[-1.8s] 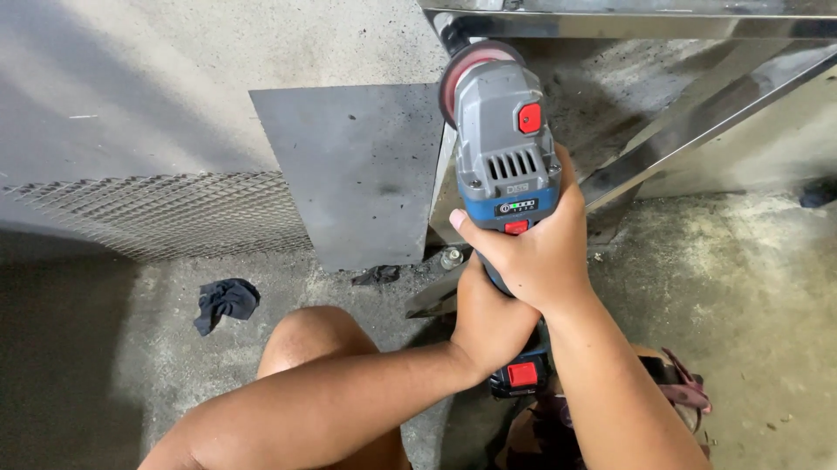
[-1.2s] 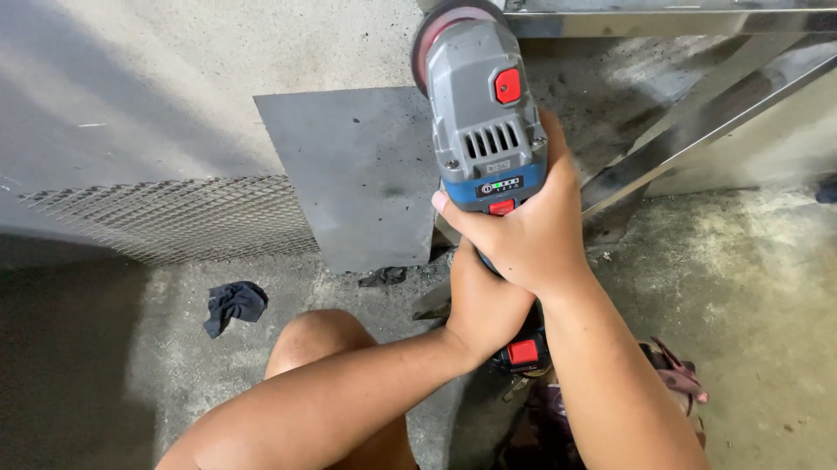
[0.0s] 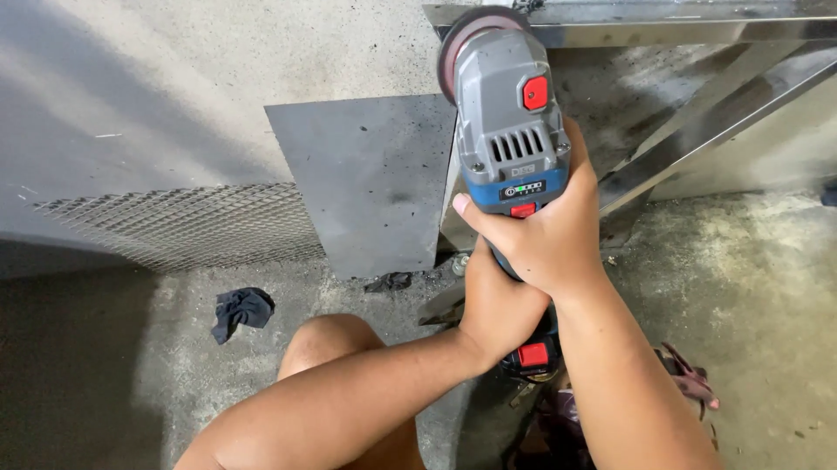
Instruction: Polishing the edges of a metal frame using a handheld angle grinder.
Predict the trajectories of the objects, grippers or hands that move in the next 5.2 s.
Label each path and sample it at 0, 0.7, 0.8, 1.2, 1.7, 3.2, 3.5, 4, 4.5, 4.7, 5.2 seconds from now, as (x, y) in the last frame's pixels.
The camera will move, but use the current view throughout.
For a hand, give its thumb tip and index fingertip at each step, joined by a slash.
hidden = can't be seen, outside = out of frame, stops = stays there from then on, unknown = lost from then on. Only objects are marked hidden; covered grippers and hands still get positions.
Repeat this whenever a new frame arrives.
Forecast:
grey and blue cordless angle grinder: (522, 192) (520, 212) (522, 215) (527, 209) (507, 193) (522, 214) (519, 204) (503, 195) (518, 211) (521, 216) (523, 220)
left hand: (552, 259)/(534, 218) (548, 277)/(530, 235) (548, 277)/(537, 234) (555, 275)/(534, 234) (543, 256)/(526, 217) (556, 277)/(542, 237) (552, 264)/(539, 228) (539, 260)/(525, 232) (549, 273)/(534, 238) (553, 277)/(538, 240) (555, 282)/(542, 244)
right hand: (463, 197)/(523, 122) (464, 216)/(519, 150) (467, 217)/(521, 157) (468, 213)/(523, 152) (449, 198)/(506, 133) (468, 217)/(527, 151) (463, 209)/(525, 144) (445, 201)/(503, 134) (463, 214)/(530, 146) (467, 219)/(535, 148) (469, 223)/(531, 155)

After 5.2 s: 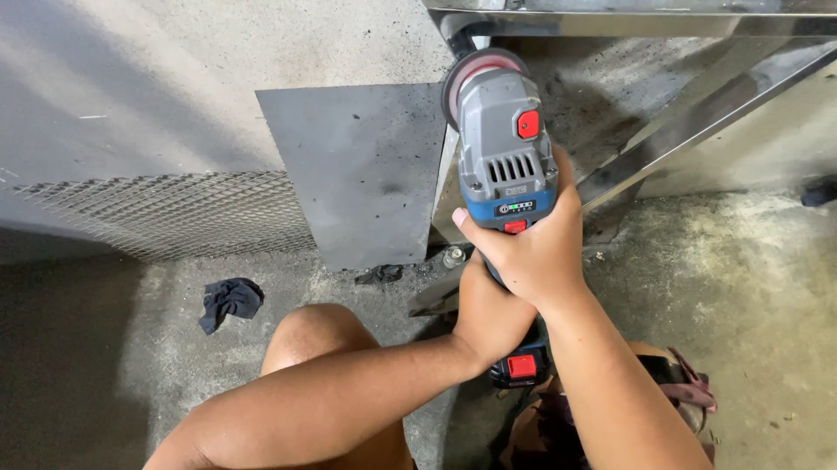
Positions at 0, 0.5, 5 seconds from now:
grey and blue cordless angle grinder: (514, 209) (504, 191) (492, 194)
left hand: (544, 271)/(533, 233) (541, 255)/(528, 217) unknown
right hand: (461, 211)/(523, 143) (449, 194)/(502, 132) (445, 198)/(505, 121)

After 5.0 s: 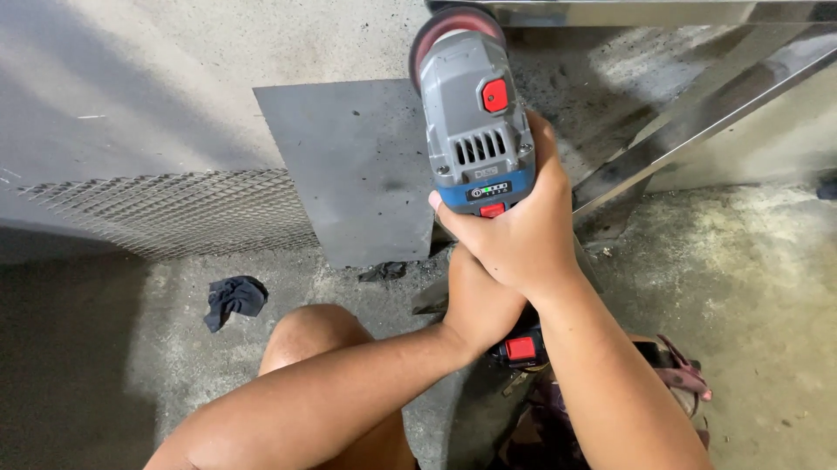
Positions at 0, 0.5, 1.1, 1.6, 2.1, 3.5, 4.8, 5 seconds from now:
grey and blue cordless angle grinder: (489, 192) (503, 205) (514, 206) (505, 193) (512, 206) (491, 181) (496, 193) (499, 199)
right hand: (441, 196)/(502, 116) (453, 208)/(518, 135) (460, 208)/(519, 143) (450, 195)/(504, 138) (456, 208)/(515, 144) (438, 187)/(492, 116) (443, 198)/(499, 123) (446, 203)/(499, 137)

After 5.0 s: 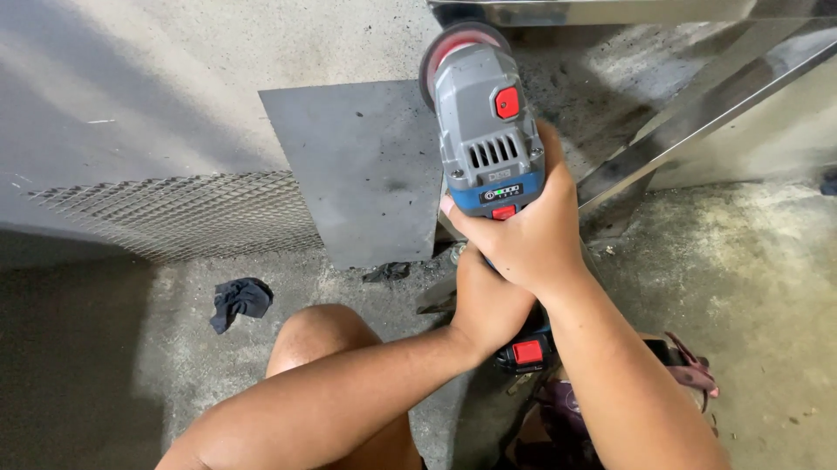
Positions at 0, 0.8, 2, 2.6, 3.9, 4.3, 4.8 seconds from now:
grey and blue cordless angle grinder: (501, 195) (509, 207) (487, 186) (490, 174) (509, 192) stops
right hand: (449, 199)/(500, 133) (457, 210)/(512, 145) (440, 192)/(497, 114) (438, 182)/(497, 104) (452, 193)/(513, 131) (460, 200)/(520, 139) (456, 196)/(511, 142)

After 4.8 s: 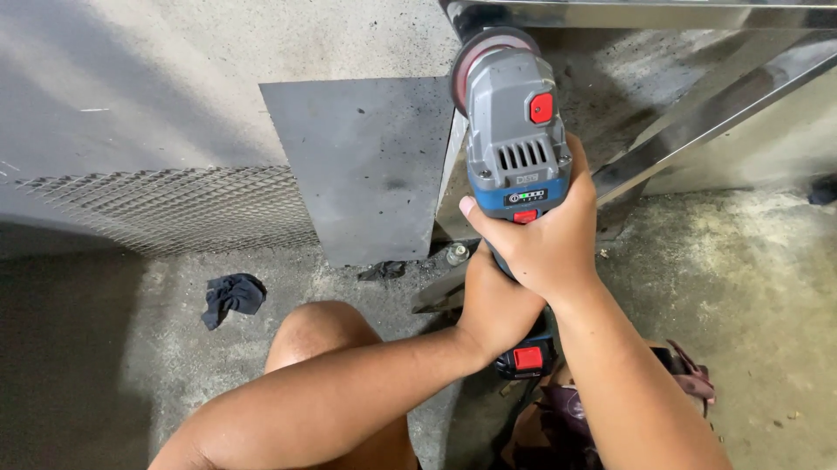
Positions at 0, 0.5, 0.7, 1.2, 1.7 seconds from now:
grey and blue cordless angle grinder: (524, 198) (512, 177) (515, 180) (527, 179) (525, 181)
left hand: (552, 263)/(537, 225) (546, 248)/(527, 210) stops
right hand: (468, 199)/(525, 146) (455, 180)/(521, 107) (458, 185)/(523, 116) (467, 183)/(541, 113) (466, 180)/(534, 112)

